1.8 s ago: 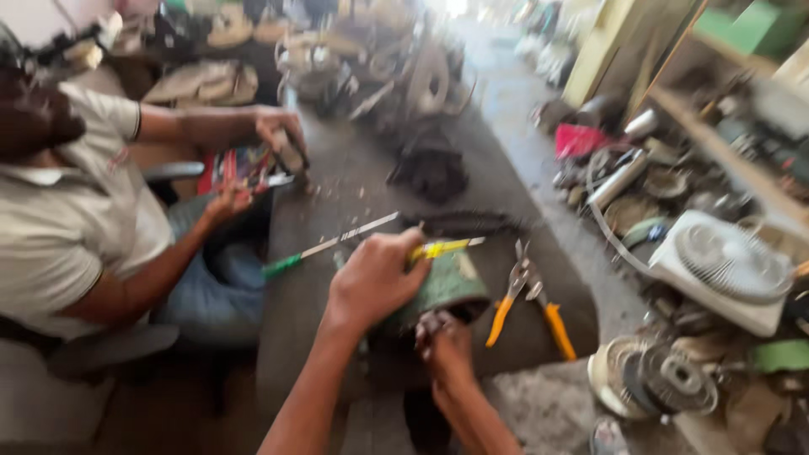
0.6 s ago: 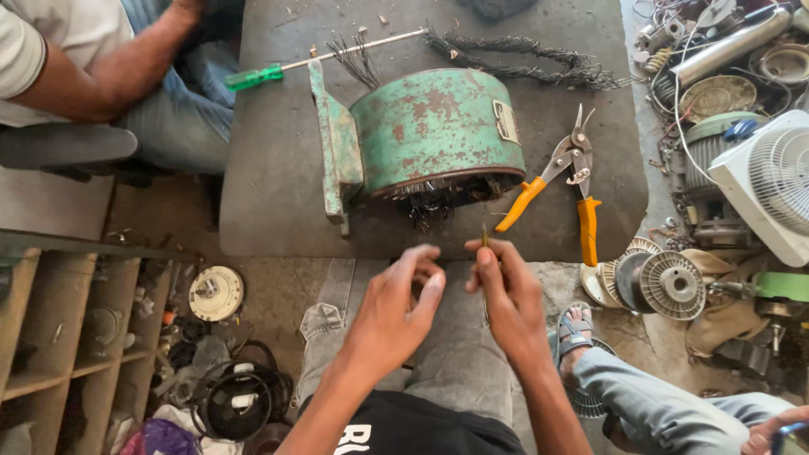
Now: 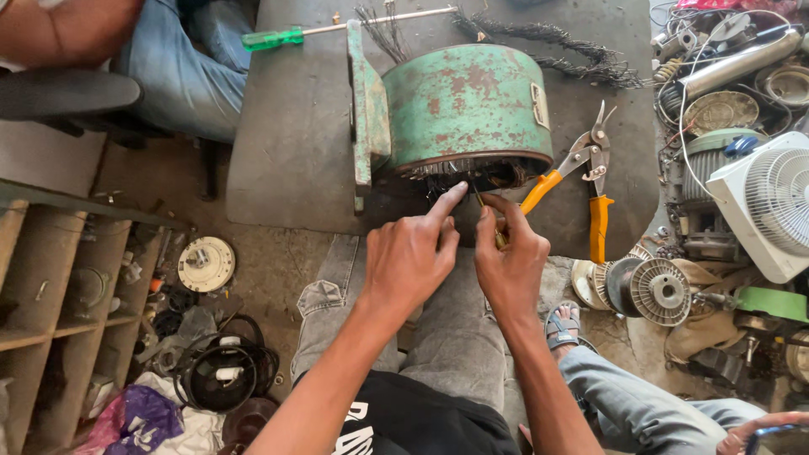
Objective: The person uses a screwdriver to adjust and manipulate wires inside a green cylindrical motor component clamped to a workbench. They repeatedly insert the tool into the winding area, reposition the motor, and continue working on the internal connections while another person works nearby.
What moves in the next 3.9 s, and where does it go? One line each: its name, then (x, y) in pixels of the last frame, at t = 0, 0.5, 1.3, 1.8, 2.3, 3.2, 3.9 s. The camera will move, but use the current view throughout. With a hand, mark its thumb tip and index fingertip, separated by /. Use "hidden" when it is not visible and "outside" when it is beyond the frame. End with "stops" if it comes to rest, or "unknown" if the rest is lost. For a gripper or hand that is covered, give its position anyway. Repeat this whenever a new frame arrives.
left hand: (451, 225)/(461, 180) (441, 233)/(457, 179) (440, 232)/(460, 187) (437, 235)/(447, 194) (436, 236)/(449, 200) stops

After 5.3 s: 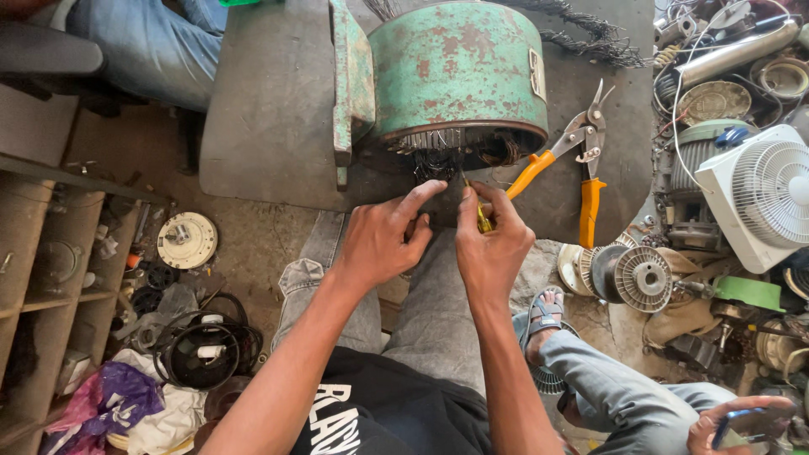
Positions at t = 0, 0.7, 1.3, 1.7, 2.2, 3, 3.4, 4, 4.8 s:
small yellow screwdriver: (478, 209) (476, 209) (478, 210) (481, 208) (465, 191) (419, 186) (458, 248) (508, 295) (490, 174)
left hand: (424, 219)/(442, 180) (425, 218)/(442, 180) (423, 217)/(441, 179) (424, 215)/(442, 178) (425, 215)/(443, 178) (433, 227)/(442, 192) (454, 201)/(438, 169) (463, 144)/(457, 153) (448, 154)/(443, 157)
right hand: (470, 191)/(474, 184) (467, 191)/(473, 185) (468, 194)/(473, 189) (472, 191)/(477, 182) (471, 195)/(462, 188) (425, 205)/(426, 176) (452, 247)/(453, 228) (497, 287)/(498, 268) (461, 151)/(446, 142)

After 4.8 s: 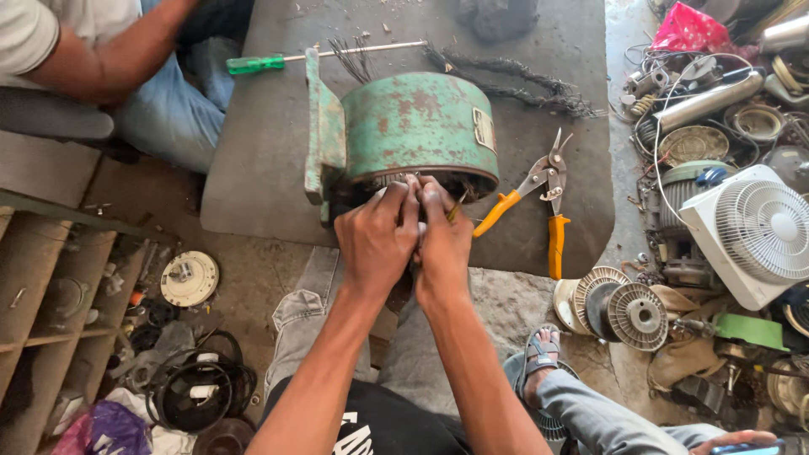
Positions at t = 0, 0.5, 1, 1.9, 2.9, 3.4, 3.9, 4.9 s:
small yellow screwdriver: (455, 209) (457, 195) (450, 199) (455, 231) (447, 234) (438, 215) (433, 216) (442, 244)
left hand: (411, 192)/(407, 195) (407, 186)/(403, 186) (400, 197)/(396, 200) (427, 208)/(421, 204) (423, 206)/(419, 200) (429, 208)/(421, 191) (426, 194)/(424, 198) (427, 221)/(424, 239)
right hand: (428, 190)/(415, 182) (422, 173)/(415, 173) (413, 186)/(400, 179) (446, 219)/(451, 209) (438, 221)/(444, 212) (442, 224)/(437, 216) (437, 228)/(438, 217) (443, 251)/(442, 250)

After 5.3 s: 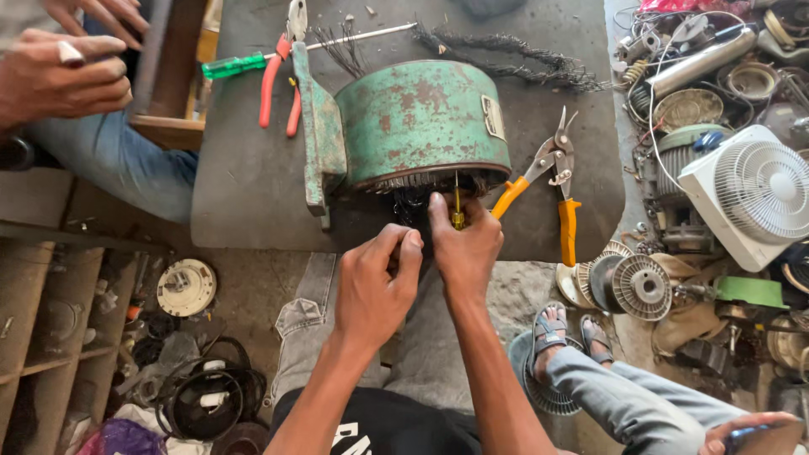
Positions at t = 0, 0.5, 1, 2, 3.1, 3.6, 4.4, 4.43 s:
small yellow screwdriver: (458, 212) (470, 229) (460, 233) (439, 198) (458, 219) (417, 241) (473, 226) (473, 225)
left hand: (412, 237)/(412, 242) (426, 257)/(423, 259) (425, 271)/(423, 272) (429, 257)/(430, 260) (426, 263)/(425, 267) (423, 281)/(417, 272) (451, 198)/(445, 182) (451, 199)/(445, 186)
right hand: (440, 193)/(446, 200) (447, 215)/(464, 224) (450, 221)/(456, 209) (440, 209)/(444, 196) (451, 211)/(452, 203) (399, 233)/(397, 218) (466, 211)/(468, 204) (466, 209)/(468, 203)

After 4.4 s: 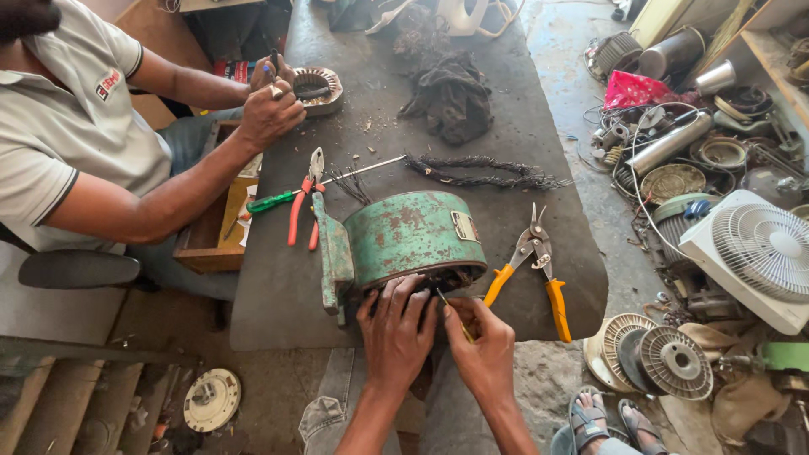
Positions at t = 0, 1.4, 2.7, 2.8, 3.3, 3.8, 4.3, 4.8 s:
small yellow screwdriver: (458, 322) (427, 339) (435, 311) (440, 317) (439, 318) (436, 318) (430, 307) (437, 323)
right hand: (449, 308)/(451, 302) (407, 324)/(409, 310) (432, 310)/(432, 298) stops

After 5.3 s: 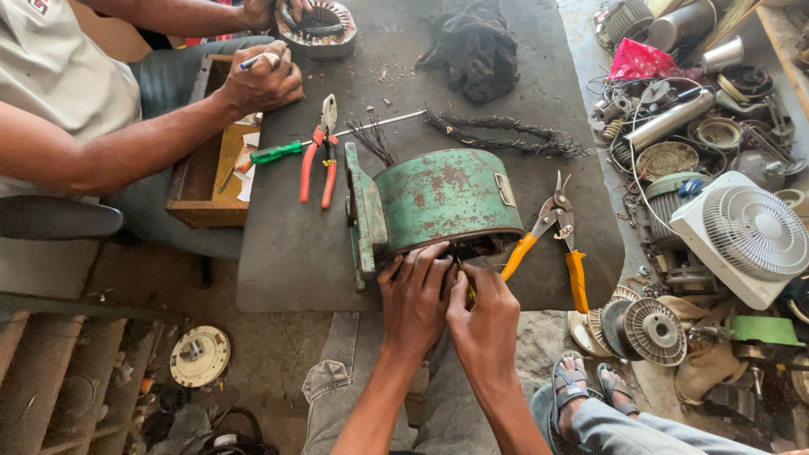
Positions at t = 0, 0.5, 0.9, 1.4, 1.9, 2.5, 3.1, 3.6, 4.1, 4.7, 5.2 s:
small yellow screwdriver: (468, 287) (464, 287) (464, 288) (459, 279) (468, 295) (486, 297) (475, 293) (466, 278) (489, 295) (489, 312) (500, 323)
left hand: (453, 274)/(449, 261) (452, 273)/(448, 261) (453, 275)/(449, 262) (452, 278)/(448, 262) (452, 278)/(449, 265) (452, 278)/(448, 266) (445, 273)/(448, 263) (459, 282)/(452, 259) (472, 271)/(455, 254) (463, 249)/(452, 259) (459, 254)/(449, 258)
right hand: (462, 277)/(465, 264) (459, 278)/(463, 266) (460, 281)/(463, 269) (460, 281)/(463, 273) (462, 279)/(463, 270) (476, 277)/(476, 267) (466, 281)/(469, 272) (473, 285)/(466, 273) (492, 304)/(489, 293) (485, 315)/(484, 302) (495, 324)/(494, 310)

